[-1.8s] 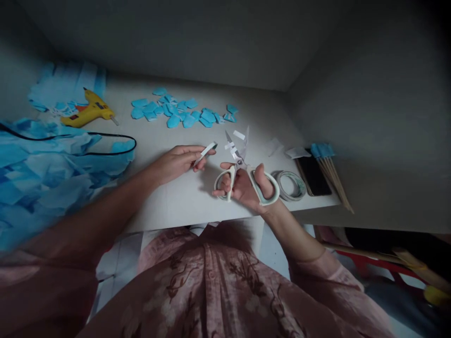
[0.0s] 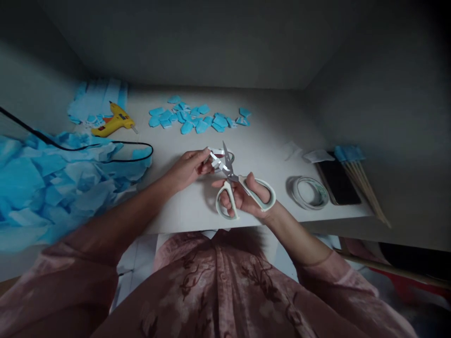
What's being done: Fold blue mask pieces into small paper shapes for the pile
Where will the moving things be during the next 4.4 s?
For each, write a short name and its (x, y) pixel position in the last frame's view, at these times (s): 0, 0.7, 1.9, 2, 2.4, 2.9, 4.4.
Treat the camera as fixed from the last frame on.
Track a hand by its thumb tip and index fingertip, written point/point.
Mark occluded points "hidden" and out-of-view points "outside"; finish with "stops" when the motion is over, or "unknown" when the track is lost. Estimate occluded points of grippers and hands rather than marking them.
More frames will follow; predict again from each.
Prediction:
white-handled scissors: (237, 181) (236, 179) (236, 185) (236, 186) (234, 191) (240, 190) (405, 222)
left hand: (211, 143)/(210, 165) (215, 155)/(204, 169) (215, 163)/(204, 175) (214, 166)/(204, 176) (209, 171)/(211, 175) (207, 162)/(209, 174) unknown
right hand: (252, 171)/(212, 187) (248, 165)/(214, 185) (250, 171)/(214, 196) (251, 173)/(215, 199) (249, 182)/(209, 203) (256, 179)/(225, 202) (426, 258)/(363, 202)

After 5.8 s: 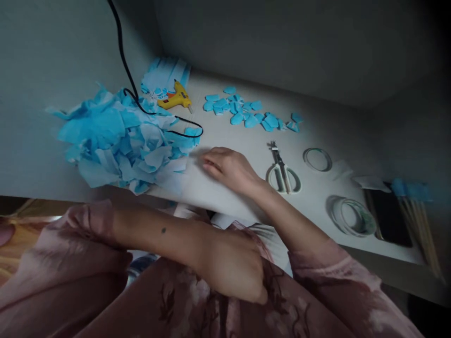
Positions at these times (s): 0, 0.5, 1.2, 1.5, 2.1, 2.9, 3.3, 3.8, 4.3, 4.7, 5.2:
blue and white mask piece: (193, 161) (186, 152) (265, 122) (267, 124) (276, 120) (265, 141) (261, 140) (262, 130) (261, 131) (261, 132) (260, 136)
left hand: (246, 286)/(234, 293) (262, 267)/(262, 274) (238, 130)/(235, 120) (245, 142)/(247, 96) (187, 129)/(184, 124) (269, 133)/(266, 136) (260, 126)/(255, 128) (253, 117)/(251, 122) (253, 119)/(250, 123) (260, 115)/(251, 126) (261, 122)/(247, 133)
right hand: (204, 163)/(197, 160) (195, 145)/(199, 147) (279, 111)/(282, 119) (284, 113)/(279, 120) (291, 115)/(289, 125) (283, 123)/(274, 120) (297, 113)/(279, 112) (287, 118)/(278, 136) (281, 119)/(270, 139) (270, 127)/(271, 144) (269, 129)/(269, 143)

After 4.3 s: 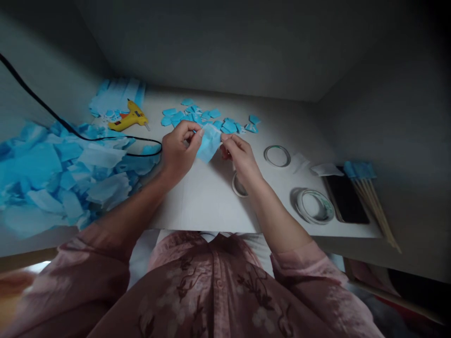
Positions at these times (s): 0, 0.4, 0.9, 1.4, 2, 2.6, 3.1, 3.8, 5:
left hand: (201, 131)/(199, 135) (203, 128)/(201, 138) (208, 133)/(199, 145) (208, 129)/(199, 143) (205, 125)/(204, 143) (208, 128)/(196, 147) (205, 128)/(196, 147) (205, 133)/(201, 140) (207, 137)/(205, 140)
right hand: (220, 130)/(222, 147) (212, 138)/(224, 152) (214, 139)/(222, 151) (218, 135)/(225, 149) (214, 138)/(214, 148) (216, 137)/(212, 137) (217, 137)/(221, 146) (232, 124)/(225, 141) (221, 132)/(226, 152)

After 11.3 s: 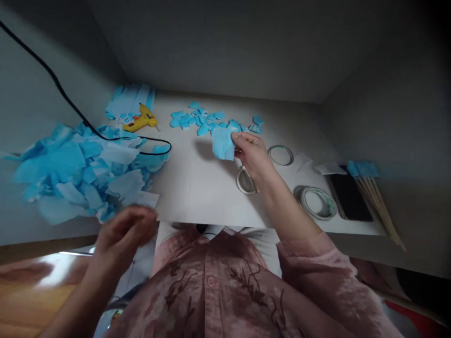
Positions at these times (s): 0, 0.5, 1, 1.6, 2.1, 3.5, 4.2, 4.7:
left hand: (154, 214)/(154, 220) (224, 130)/(217, 138) (219, 131)/(214, 139) (217, 134)/(215, 140) (221, 138)/(216, 144) (217, 134)/(215, 141) (215, 133)/(216, 138) (218, 142)/(217, 141)
right hand: (232, 131)/(236, 145) (233, 122)/(237, 141) (228, 137)/(227, 138) (224, 142)/(226, 146) (220, 144)/(225, 153) (224, 148)/(227, 153) (229, 143)/(227, 151) (220, 145)/(228, 153)

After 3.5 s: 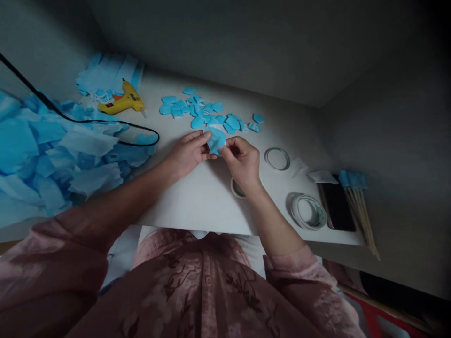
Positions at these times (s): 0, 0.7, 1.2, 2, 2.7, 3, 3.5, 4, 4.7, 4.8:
blue and white mask piece: (216, 140) (221, 138) (217, 141) (215, 137) (214, 138) (212, 142) (212, 145) (216, 148) (229, 136) (229, 135)
left hand: (214, 130)/(212, 137) (213, 128)/(213, 134) (215, 139)/(214, 138) (212, 132)/(210, 136) (211, 132)/(208, 136) (209, 131)/(208, 135) (209, 134)/(200, 150) (215, 137)/(204, 154) (219, 137)/(221, 143) (222, 144)/(224, 141)
right hand: (221, 146)/(223, 153) (227, 142)/(224, 150) (217, 143)/(225, 152) (236, 131)/(234, 132) (229, 137)/(226, 143) (245, 124)/(227, 125) (238, 126)/(218, 128) (220, 145)/(217, 130) (232, 135)/(232, 122) (228, 137)/(228, 122)

